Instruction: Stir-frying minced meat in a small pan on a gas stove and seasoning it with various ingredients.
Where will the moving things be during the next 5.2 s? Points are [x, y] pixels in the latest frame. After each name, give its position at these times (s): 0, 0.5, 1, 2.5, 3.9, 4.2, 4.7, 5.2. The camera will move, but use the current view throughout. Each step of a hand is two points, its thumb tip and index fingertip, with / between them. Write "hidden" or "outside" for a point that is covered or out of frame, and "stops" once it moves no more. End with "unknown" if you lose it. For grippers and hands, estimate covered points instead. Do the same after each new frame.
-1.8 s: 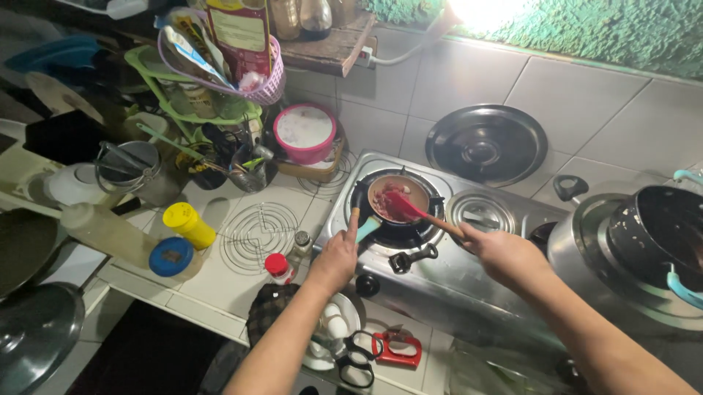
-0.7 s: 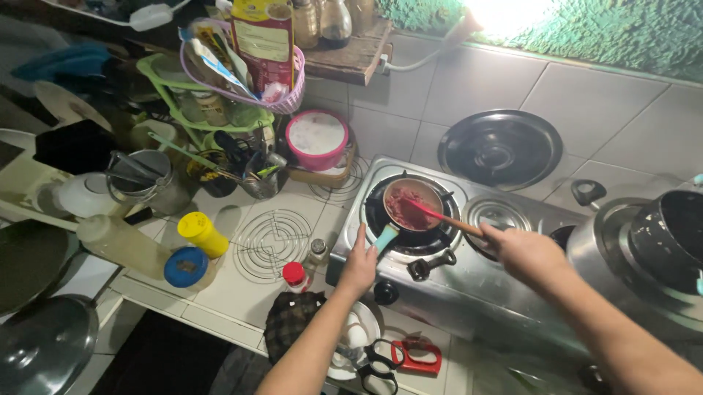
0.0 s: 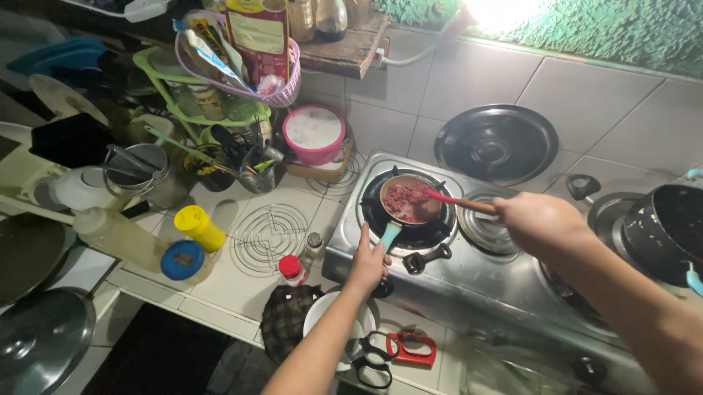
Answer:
red spatula with wooden handle: [457, 202] [444, 212] [436, 212] [435, 219] [439, 212] [447, 213] [452, 222] [460, 211]
left hand: [381, 245]/[367, 224] [382, 248]/[367, 218] [381, 246]/[366, 220] [387, 245]/[370, 219] [380, 246]/[367, 222] [384, 246]/[370, 227] [406, 254]/[392, 235] [385, 251]/[376, 232]
right hand: [498, 215]/[504, 220] [480, 238]/[475, 230] [473, 243]/[474, 234] [472, 252]/[471, 237] [486, 223]/[486, 222] [488, 218]/[494, 220] [487, 246]/[484, 247] [497, 238]/[496, 230]

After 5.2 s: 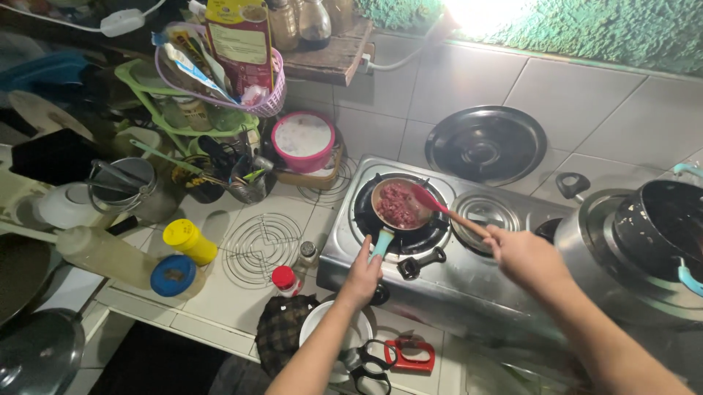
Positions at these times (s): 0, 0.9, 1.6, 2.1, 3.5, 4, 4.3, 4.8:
red spatula with wooden handle: [449, 214] [431, 217] [440, 225] [458, 213] [420, 222] [435, 227] [445, 224] [454, 217]
left hand: [377, 257]/[367, 237] [371, 253]/[364, 235] [377, 253]/[372, 248] [397, 262]/[374, 241] [388, 263]/[364, 239] [377, 257]/[362, 235] [378, 259]/[366, 238] [382, 307]/[380, 268]
right hand: [487, 240]/[485, 232] [479, 244]/[472, 230] [482, 223]/[482, 223] [492, 233]/[492, 235] [453, 244]/[455, 241] [492, 235]/[483, 231] [486, 219]/[487, 222] [486, 240]/[484, 235]

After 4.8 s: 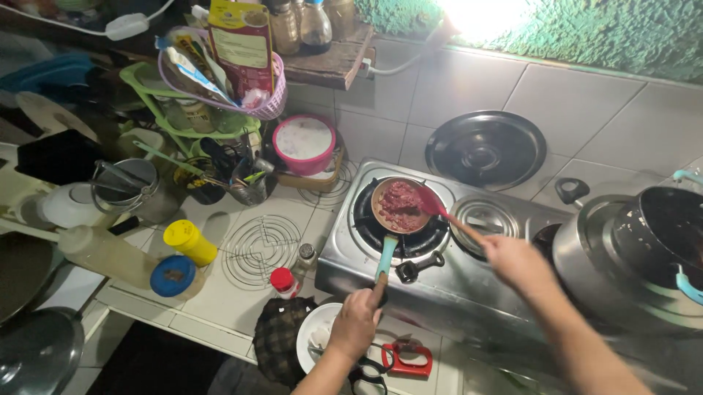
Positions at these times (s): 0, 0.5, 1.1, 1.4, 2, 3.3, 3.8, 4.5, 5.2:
red spatula with wooden handle: [453, 221] [435, 222] [441, 219] [450, 235] [485, 254] [465, 243] [452, 217] [430, 229] [438, 233]
left hand: [379, 310]/[377, 271] [370, 308]/[397, 282] [372, 311]/[400, 291] [374, 314]/[400, 290] [400, 264]/[369, 238] [364, 252]/[340, 223] [369, 254]/[346, 225] [374, 261]/[349, 233] [386, 265]/[358, 239]
right hand: [483, 244]/[482, 239] [469, 252]/[470, 242] [472, 263]/[473, 249] [475, 275]/[478, 261] [510, 315]/[511, 298] [508, 283]/[508, 264] [480, 241]/[487, 240] [464, 256]/[463, 247] [465, 256]/[467, 262]

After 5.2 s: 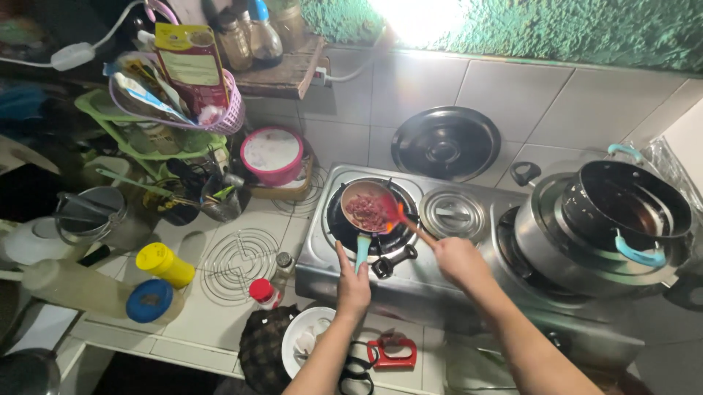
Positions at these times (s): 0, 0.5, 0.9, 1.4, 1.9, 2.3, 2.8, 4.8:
red spatula with wooden handle: [410, 225] [393, 229] [389, 232] [403, 224] [406, 220] [421, 234] [505, 329] [446, 359]
black stove knob: [357, 294] [357, 294] [357, 294] [357, 294] [357, 294] [358, 293] [357, 292] [383, 290]
left hand: [363, 262]/[334, 240] [357, 259]/[332, 239] [354, 261]/[330, 241] [348, 269]/[317, 248] [363, 301]/[320, 263] [363, 309]/[352, 266] [363, 307]/[349, 266] outside
right hand: [437, 245]/[440, 250] [427, 255]/[433, 250] [422, 249]/[430, 249] [432, 245]/[439, 243] [434, 241]/[444, 236] [456, 275]/[459, 256] outside/[557, 371] outside

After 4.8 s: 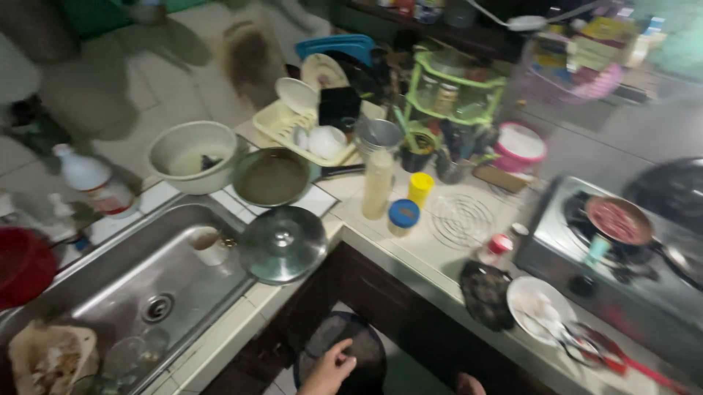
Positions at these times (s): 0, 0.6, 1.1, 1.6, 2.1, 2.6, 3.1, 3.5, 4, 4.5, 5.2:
left hand: [353, 357]/[348, 343] [194, 251]/[185, 239] [84, 189]/[54, 161] [124, 248]/[123, 240] [97, 233]/[110, 242] outside outside outside outside outside outside
right hand: [446, 391]/[450, 375] [312, 268]/[318, 266] [228, 280]/[226, 245] [212, 277]/[210, 261] [188, 283]/[188, 282] [85, 247]/[84, 241] [57, 253]/[54, 254] [56, 250]/[52, 250] [51, 247]/[51, 248] [47, 246]/[47, 248] [28, 249]/[47, 247]

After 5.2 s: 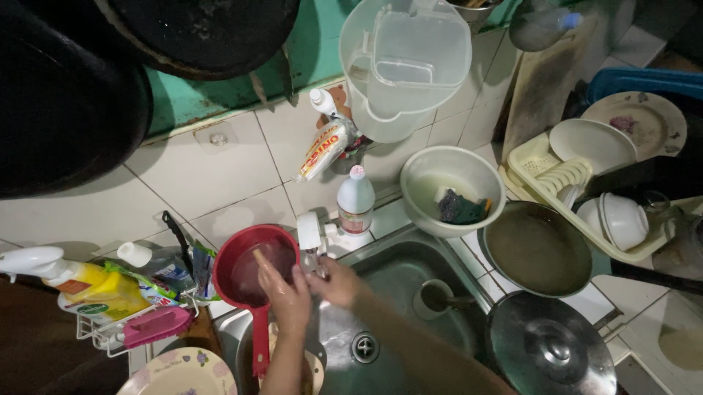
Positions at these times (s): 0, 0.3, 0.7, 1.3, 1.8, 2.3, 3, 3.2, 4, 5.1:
left hand: [292, 266]/[256, 250] [310, 275]/[278, 257] [315, 278]/[285, 257] [289, 281]/[257, 258] [290, 283]/[250, 262] [368, 304]/[341, 266] [580, 357]/[576, 311] outside/[665, 351] outside outside
right hand: [309, 278]/[314, 271] [287, 279]/[296, 250] [292, 270]/[295, 252] [329, 272]/[326, 272] [334, 218]/[334, 208] [425, 349]/[427, 317] outside outside outside outside

